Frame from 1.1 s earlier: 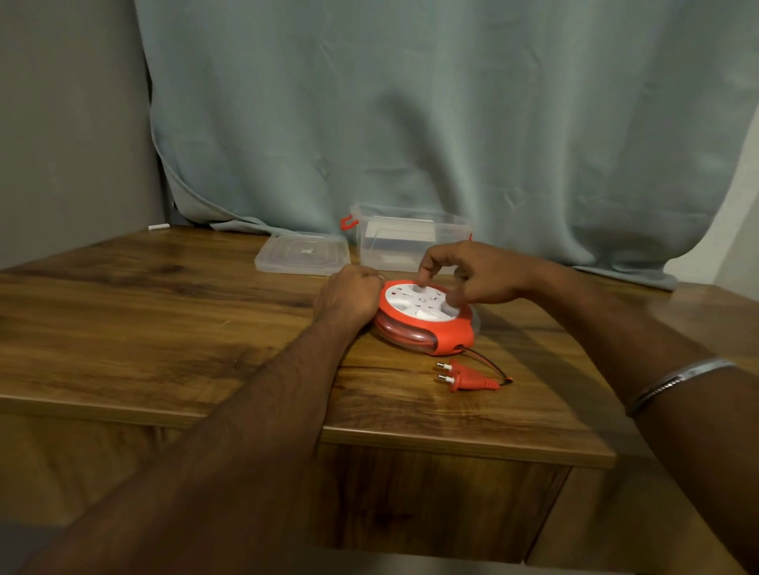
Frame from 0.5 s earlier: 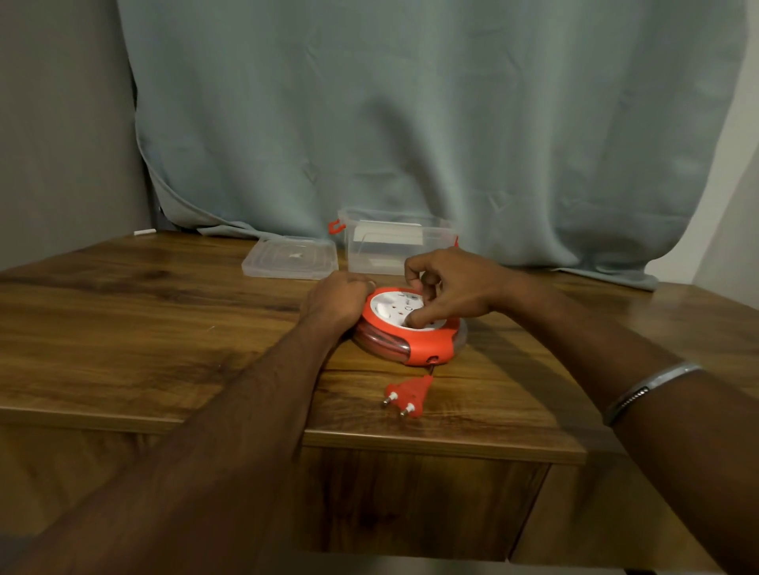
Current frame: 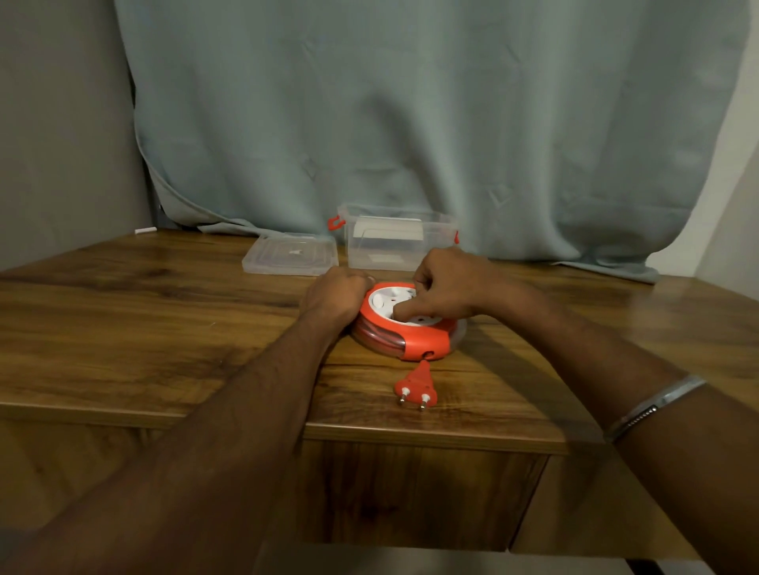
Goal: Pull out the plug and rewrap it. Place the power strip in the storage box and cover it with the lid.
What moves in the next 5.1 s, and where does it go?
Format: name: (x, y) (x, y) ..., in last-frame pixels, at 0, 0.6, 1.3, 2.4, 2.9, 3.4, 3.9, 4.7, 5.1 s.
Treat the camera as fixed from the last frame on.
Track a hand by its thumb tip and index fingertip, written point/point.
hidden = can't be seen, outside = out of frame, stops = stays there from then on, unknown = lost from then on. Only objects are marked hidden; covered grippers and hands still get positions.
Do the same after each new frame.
red and white round power strip reel: (407, 319) (408, 324) (431, 351) (430, 361) (428, 355) (444, 248) (391, 219) (386, 263) (384, 261)
clear plastic storage box with red latches: (396, 239) (396, 239) (396, 239) (408, 251) (407, 262) (403, 263) (412, 270) (403, 269) (393, 269)
left hand: (372, 276)/(373, 289) (373, 278)/(377, 288) (402, 287)/(404, 304) (341, 223)/(326, 214) (335, 234)/(315, 221) (345, 231)/(321, 222) (337, 228)/(320, 222) (323, 234)/(314, 228) (296, 221)/(300, 223)
right hand: (393, 310)/(434, 307) (405, 292)/(441, 293) (446, 299)/(465, 308) (479, 227)/(478, 232) (426, 345)/(455, 335) (467, 225)/(461, 201) (395, 203)/(387, 174) (445, 211)/(457, 212) (480, 243)/(478, 247)

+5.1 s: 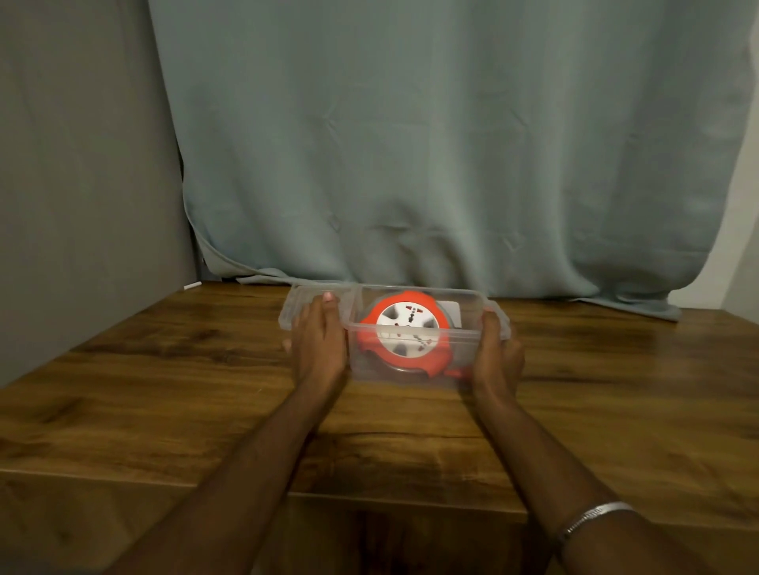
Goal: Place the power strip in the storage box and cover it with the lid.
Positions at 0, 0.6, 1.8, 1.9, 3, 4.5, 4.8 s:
clear plastic lid: (318, 302) (326, 270) (397, 292) (391, 298) (417, 308) stops
left hand: (328, 298)/(332, 295) (318, 282)/(315, 289) (316, 272)/(327, 282) (317, 289)/(331, 287) (408, 294)/(400, 276) (350, 306)/(316, 287) (342, 305)/(324, 282)

